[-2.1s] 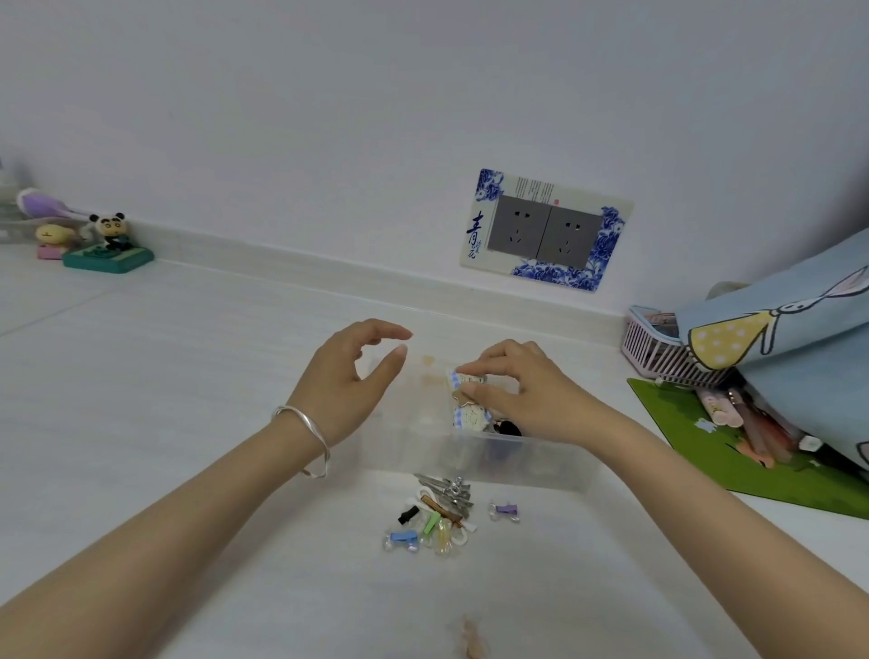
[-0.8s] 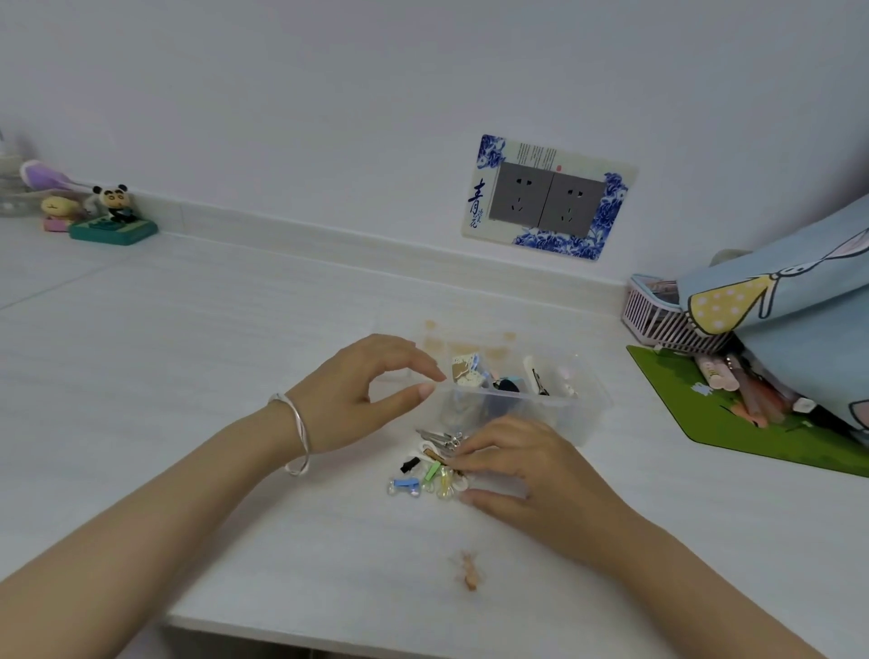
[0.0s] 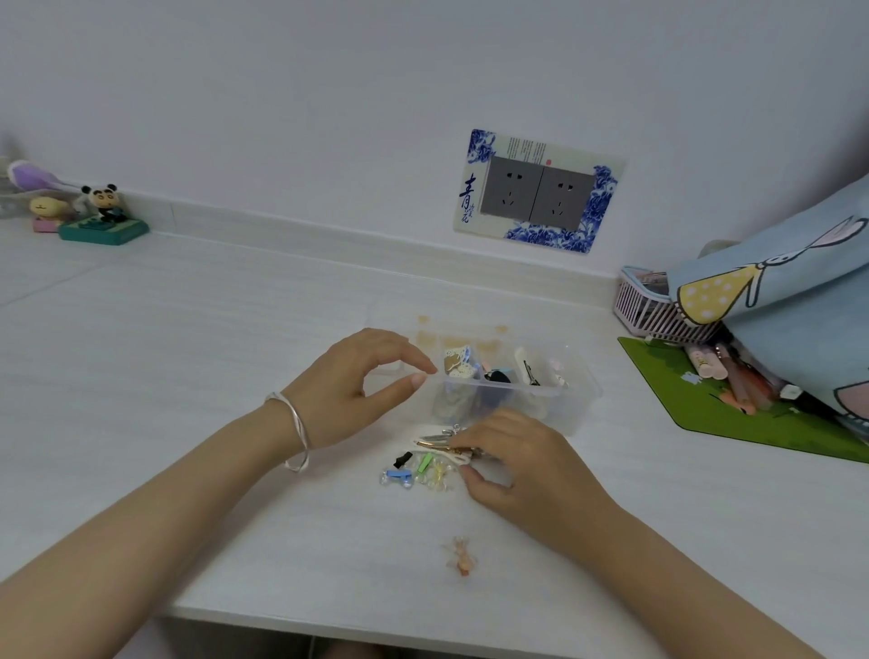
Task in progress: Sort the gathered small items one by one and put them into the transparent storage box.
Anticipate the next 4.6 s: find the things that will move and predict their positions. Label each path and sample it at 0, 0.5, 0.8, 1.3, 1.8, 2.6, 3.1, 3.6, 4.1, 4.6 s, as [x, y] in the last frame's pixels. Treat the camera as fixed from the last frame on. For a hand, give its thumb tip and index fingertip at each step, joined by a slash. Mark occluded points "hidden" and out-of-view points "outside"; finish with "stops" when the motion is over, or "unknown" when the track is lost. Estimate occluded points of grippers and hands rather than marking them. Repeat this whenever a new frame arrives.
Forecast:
white bow hair clip: [445, 452] [470, 388] [533, 359] [530, 362] [528, 366] [532, 379] stops
silver metal hair clip: [450, 447] [450, 447] [450, 447] [450, 447] [450, 447] [461, 456] [477, 454] [446, 341] [439, 364] hidden
left hand: [424, 373]/[438, 370] [424, 371]/[437, 370] [435, 362]/[447, 362] [434, 360]/[446, 361] [439, 364]/[452, 364] [441, 379]/[450, 371] [404, 334]/[421, 342] [379, 315]/[398, 316] [377, 313]/[396, 315] [399, 338]/[419, 344]
right hand: [462, 462]/[445, 443] [493, 388]/[496, 379] [552, 343]/[545, 337] [537, 342]/[527, 334] [537, 352]/[526, 381] [477, 466]/[466, 452] [498, 468]/[489, 465] [453, 333]/[450, 329] [414, 334]/[413, 343] [461, 441]/[443, 427]

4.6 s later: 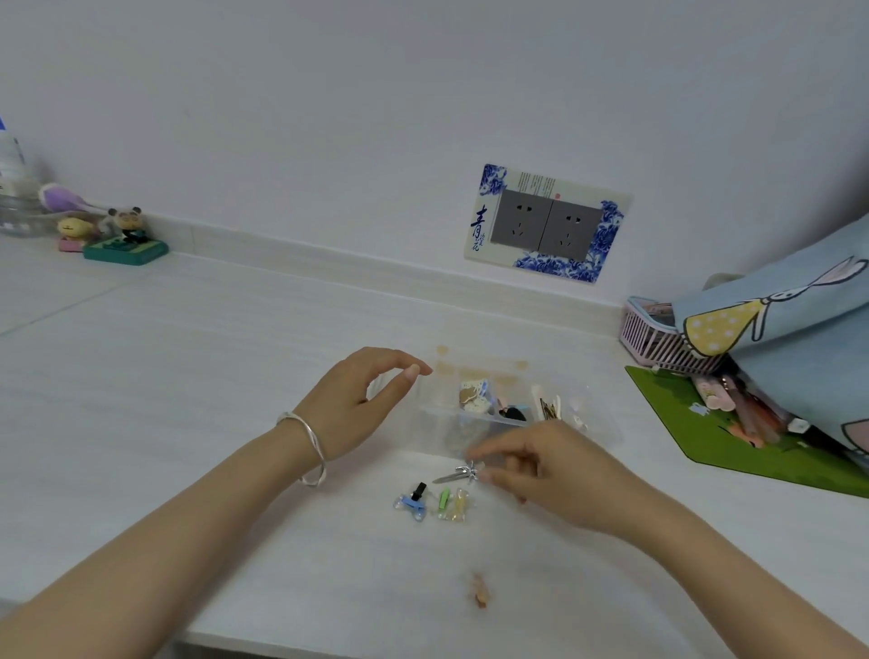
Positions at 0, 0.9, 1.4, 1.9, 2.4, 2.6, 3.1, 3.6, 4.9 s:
silver metal hair clip: [460, 473] [441, 395] hidden hidden hidden hidden hidden hidden hidden
small yellow clip: [460, 504] [460, 504] [460, 505] [466, 403] hidden hidden hidden hidden hidden
small green clip: [444, 500] [444, 500] [444, 500] [444, 500] [444, 500] [444, 500] [449, 495] [465, 480] [483, 418]
left hand: [418, 367]/[436, 373] [406, 358]/[425, 364] [412, 364]/[431, 370] [414, 367]/[433, 375] [419, 368]/[434, 376] [438, 405]/[434, 399] [414, 498]/[426, 487] [403, 501]/[419, 486] [412, 382]/[417, 373]
right hand: [477, 470]/[458, 456] [436, 386]/[433, 383] [448, 504]/[450, 484] [461, 408]/[463, 396] [444, 387]/[439, 393] [455, 450]/[449, 449] [439, 511]/[437, 488] [455, 497]/[460, 479] [475, 429]/[484, 417]

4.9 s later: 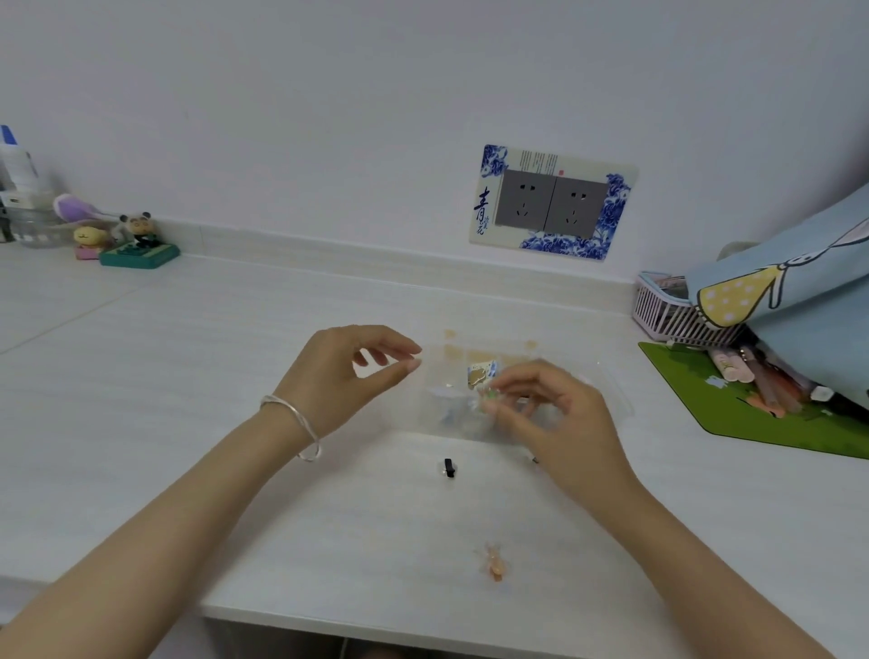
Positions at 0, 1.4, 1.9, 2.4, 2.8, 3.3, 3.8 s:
small black clip: [449, 467] [456, 401] [435, 383] stops
small purple clip: [534, 459] [507, 460] [491, 457] hidden hidden hidden hidden
small orange clip: [494, 563] [494, 563] [494, 563] [494, 563] [494, 563] [501, 554] [449, 349]
left hand: [417, 364]/[422, 355] [459, 412]/[468, 397] [446, 351]/[446, 343] [427, 380]/[428, 363] [471, 453]/[480, 423] [508, 568]/[515, 540] [460, 354]/[448, 349]
right hand: [482, 406]/[490, 394] [498, 468]/[481, 455] [490, 459]/[479, 452] [452, 347]/[443, 343] [541, 399]/[522, 393] [525, 417]/[508, 401] [521, 417]/[508, 406]

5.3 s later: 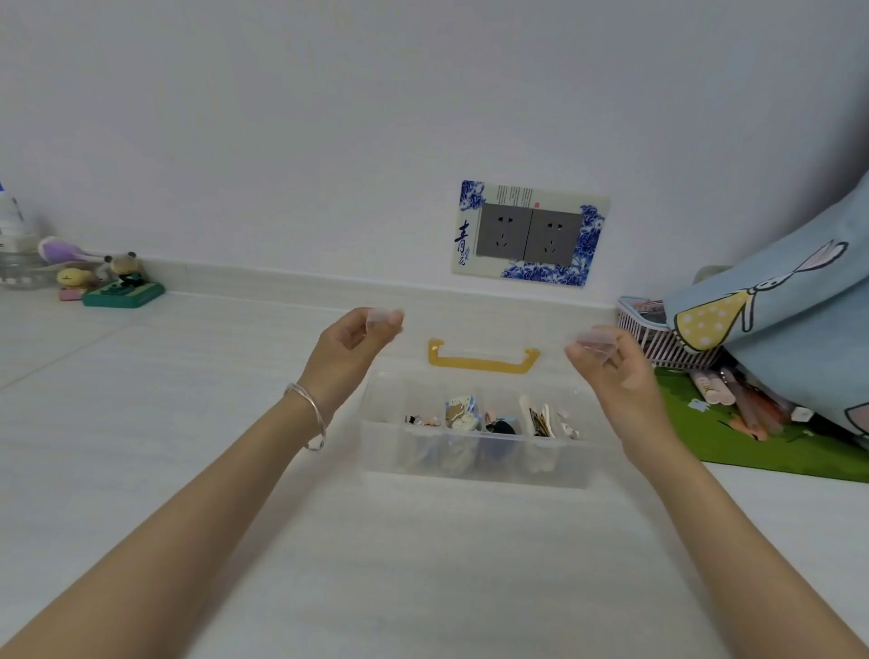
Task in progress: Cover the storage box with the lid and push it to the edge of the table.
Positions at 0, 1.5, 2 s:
clear lid with yellow handle: [483, 345] [533, 354] [558, 314]
transparent storage box: [478, 438] [536, 388] [561, 339]
left hand: [399, 317]/[405, 322] [490, 372]/[493, 337] [527, 328]/[527, 302]
right hand: [557, 348]/[574, 339] [591, 400]/[586, 353] [611, 349]/[611, 309]

